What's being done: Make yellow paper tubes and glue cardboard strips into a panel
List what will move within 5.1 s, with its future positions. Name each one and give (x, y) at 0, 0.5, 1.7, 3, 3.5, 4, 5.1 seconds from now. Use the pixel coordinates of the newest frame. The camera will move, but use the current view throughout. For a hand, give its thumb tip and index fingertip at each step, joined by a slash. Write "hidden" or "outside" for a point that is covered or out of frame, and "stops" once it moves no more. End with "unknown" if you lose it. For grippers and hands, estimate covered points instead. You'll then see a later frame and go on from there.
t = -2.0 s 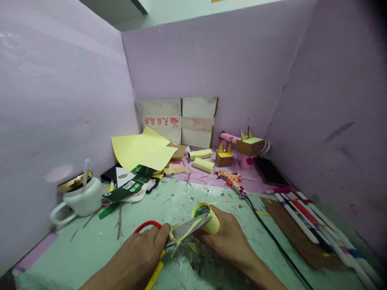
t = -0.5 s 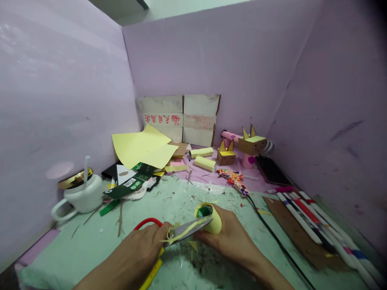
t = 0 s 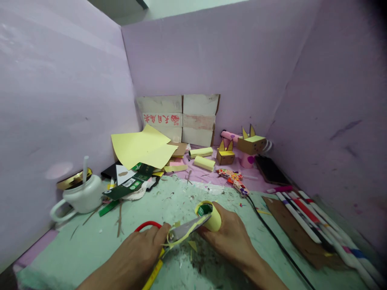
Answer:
left hand: (154, 247)/(172, 228) (154, 251)/(173, 230) (156, 252)/(173, 233) (162, 255)/(175, 235) (158, 256)/(173, 237) unknown
right hand: (200, 225)/(201, 218) (203, 224)/(202, 218) (198, 229)/(198, 223) (203, 226)/(202, 222) (195, 236)/(199, 226) (200, 227)/(200, 222) (198, 228)/(198, 223)

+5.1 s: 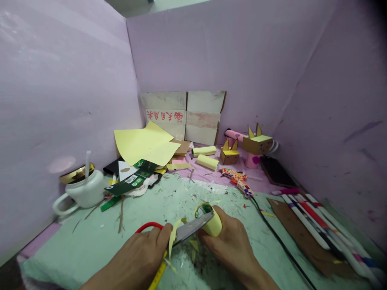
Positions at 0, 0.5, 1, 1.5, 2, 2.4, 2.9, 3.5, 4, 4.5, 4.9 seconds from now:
scissors with red and yellow handles: (175, 236) (170, 203) (167, 181) stops
wide yellow paper tube with green lining: (209, 221) (209, 218) (211, 209) (213, 211) (205, 207) (217, 198) (203, 196) (193, 184) (190, 183) (198, 191) (208, 200)
right hand: (201, 228)/(201, 223) (198, 232)/(202, 219) (201, 224)/(205, 213) (204, 235)/(197, 208) (209, 213)/(200, 201) (218, 197)/(210, 200) (217, 190)/(203, 202) (199, 212)/(197, 207) (213, 271)/(199, 263) (231, 188)/(240, 208) (223, 196)/(214, 186)

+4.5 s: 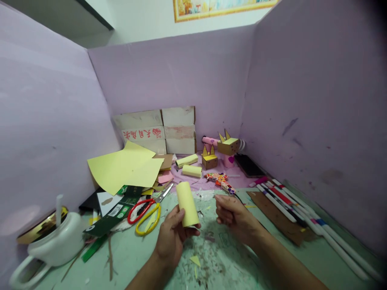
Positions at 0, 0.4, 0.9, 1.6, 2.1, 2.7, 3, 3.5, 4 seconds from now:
wide yellow paper tube with green lining: (188, 205) (199, 212) (206, 221) (208, 222) (207, 220) (206, 216) (205, 216) (206, 212) (211, 207)
left hand: (186, 209)/(190, 207) (198, 217)/(202, 208) (209, 236)/(213, 221) (212, 233)/(214, 227) (215, 235)/(213, 226) (203, 227)/(198, 208) (206, 227)/(204, 212) (204, 230)/(201, 209) (192, 213)/(185, 202)
right hand: (215, 195)/(227, 211) (210, 204)/(201, 196) (207, 221)/(199, 206) (205, 217)/(198, 210) (202, 227)/(197, 207) (200, 222)/(198, 206) (202, 223)/(195, 207) (198, 224)/(198, 203) (210, 197)/(202, 204)

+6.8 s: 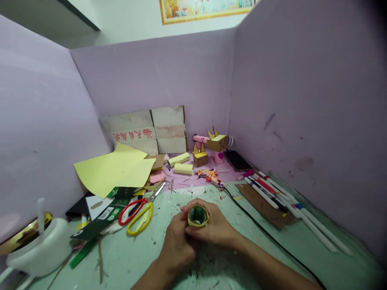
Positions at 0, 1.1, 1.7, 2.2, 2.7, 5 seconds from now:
scissors with red and yellow handles: (146, 202) (146, 202) (146, 202) (146, 202) (146, 202) (170, 215)
wide yellow paper tube with green lining: (198, 219) (190, 212) (194, 211) (185, 216) (196, 227) (206, 215)
left hand: (198, 231)/(203, 218) (179, 218)/(185, 203) (167, 214)/(174, 198) (178, 214)/(184, 214) unknown
right hand: (188, 230)/(184, 213) (195, 213)/(190, 208) (198, 216)/(193, 217) (196, 212)/(187, 209) (185, 245)/(182, 223) (199, 229)/(201, 222)

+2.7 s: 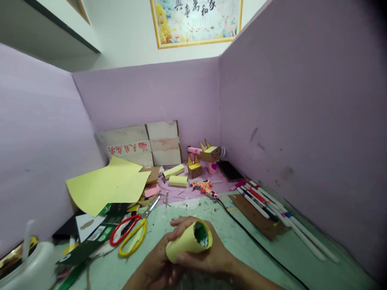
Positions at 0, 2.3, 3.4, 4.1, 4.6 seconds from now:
scissors with red and yellow handles: (141, 218) (164, 231) (169, 249) (165, 246) (164, 248)
wide yellow paper tube with green lining: (189, 242) (200, 229) (198, 238) (197, 223) (197, 223)
right hand: (178, 263)/(175, 239) (193, 245)/(195, 237) (194, 264)/(199, 253) (194, 240)/(192, 234) (196, 240)/(195, 234)

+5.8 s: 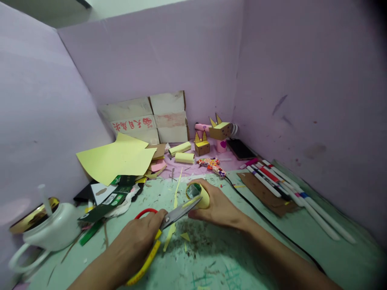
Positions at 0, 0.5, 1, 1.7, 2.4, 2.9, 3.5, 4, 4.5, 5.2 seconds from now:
scissors with red and yellow handles: (166, 220) (165, 221) (166, 225) (163, 228) (165, 224) (167, 222) (164, 223) stops
wide yellow paper tube with green lining: (198, 196) (199, 197) (199, 199) (198, 206) (197, 203) stops
left hand: (152, 232)/(168, 218) (149, 233)/(166, 215) (151, 241)/(167, 215) (150, 237)/(164, 217) (152, 238)/(166, 216) (151, 233)/(166, 214) stops

